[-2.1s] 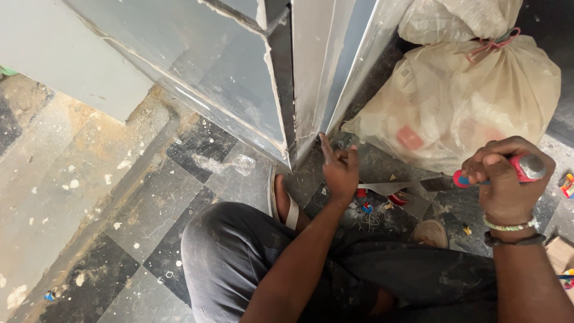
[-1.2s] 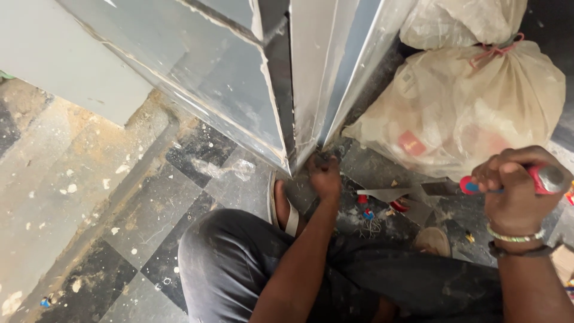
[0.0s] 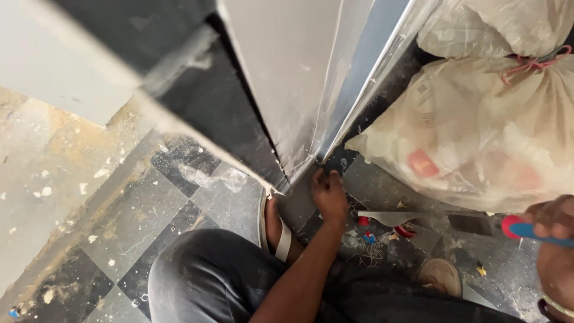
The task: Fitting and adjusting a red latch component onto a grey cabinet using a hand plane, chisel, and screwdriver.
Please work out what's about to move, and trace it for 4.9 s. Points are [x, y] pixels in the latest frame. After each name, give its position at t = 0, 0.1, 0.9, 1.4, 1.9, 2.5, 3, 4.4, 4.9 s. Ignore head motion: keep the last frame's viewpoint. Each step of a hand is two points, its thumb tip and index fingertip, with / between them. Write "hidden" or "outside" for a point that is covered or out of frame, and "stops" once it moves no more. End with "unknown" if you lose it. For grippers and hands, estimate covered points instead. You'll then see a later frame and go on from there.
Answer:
chisel with red and blue handle: [529, 230] [515, 229] [510, 239] [521, 239] [524, 234] [524, 231] [526, 232] [439, 166] [428, 171]
left hand: [335, 173]/[322, 168] [335, 174]/[313, 164] [392, 165]/[336, 129] [324, 129]/[347, 118] [380, 151]/[382, 145] [324, 134]/[338, 133] [325, 137]/[333, 142] [362, 154]/[377, 153] [351, 151]/[373, 146]
right hand: [572, 236]/[555, 238] [563, 222]/[547, 236] [557, 221]/[543, 232] [570, 216]/[559, 230] [570, 209]/[554, 226] [566, 208]/[557, 223] [564, 202]/[558, 221] outside/[499, 162] [569, 194]/[474, 172]

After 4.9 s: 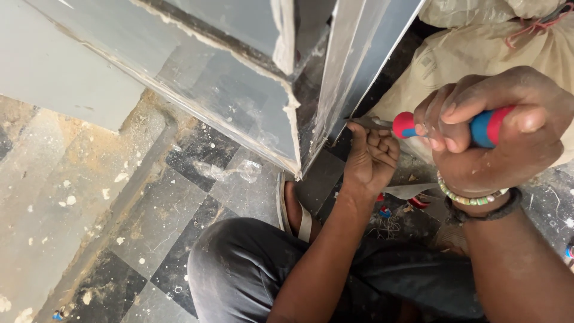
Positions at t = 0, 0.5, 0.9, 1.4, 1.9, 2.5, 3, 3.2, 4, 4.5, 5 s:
chisel with red and blue handle: [422, 126] [425, 122] [418, 112] [428, 118] [413, 122] [434, 110] [431, 112] [417, 115] [408, 120] [409, 124] [409, 119]
right hand: [536, 127]/[460, 121] [524, 110]/[455, 105] [509, 103]/[454, 104] [511, 107]/[463, 109] [516, 107]/[467, 96] [498, 105]/[464, 98] [539, 98]/[477, 100] [540, 105]/[477, 105] [512, 96]/[453, 106] [514, 108]/[460, 108] [508, 100]/[454, 109]

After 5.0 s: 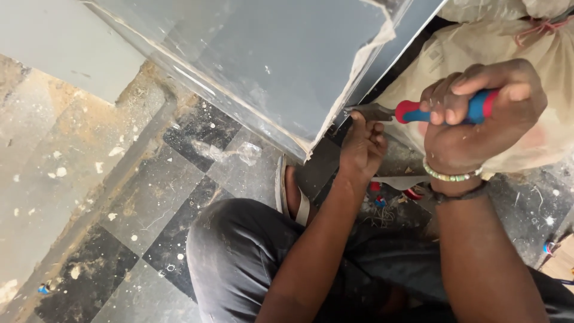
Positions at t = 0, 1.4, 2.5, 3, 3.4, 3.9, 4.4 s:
chisel with red and blue handle: [422, 111] [406, 125] [418, 122] [418, 119] [430, 120] [433, 116] [437, 114]
right hand: [535, 96]/[470, 104] [437, 111]/[442, 108] [513, 125]/[460, 108] [521, 113]/[461, 106] [535, 108]/[476, 107] [477, 110]/[456, 100] [541, 113]/[473, 105]

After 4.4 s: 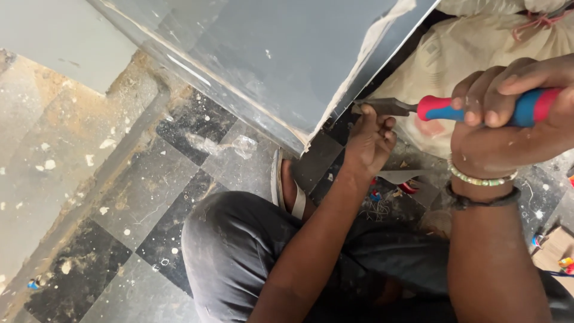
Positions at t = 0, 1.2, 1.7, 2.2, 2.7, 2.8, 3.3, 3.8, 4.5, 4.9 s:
chisel with red and blue handle: [448, 109] [411, 113] [414, 112] [420, 113] [416, 117] [417, 117] [427, 117] [410, 116] [407, 121] [413, 118]
left hand: [363, 110]/[380, 109] [349, 113]/[365, 114] [351, 113]/[365, 116] [352, 112]/[367, 116] [353, 116]/[366, 119] [355, 112]/[368, 114] [357, 112]/[372, 114] [353, 114]/[367, 115] [350, 117]/[364, 120] [355, 116]/[369, 118]
right hand: [557, 109]/[485, 100] [507, 102]/[453, 102] [521, 94]/[463, 99] [527, 94]/[469, 101] [500, 106]/[452, 107] [515, 108]/[458, 111] [518, 114]/[469, 104] [516, 116]/[456, 111] [485, 113]/[440, 111] [488, 120]/[450, 106]

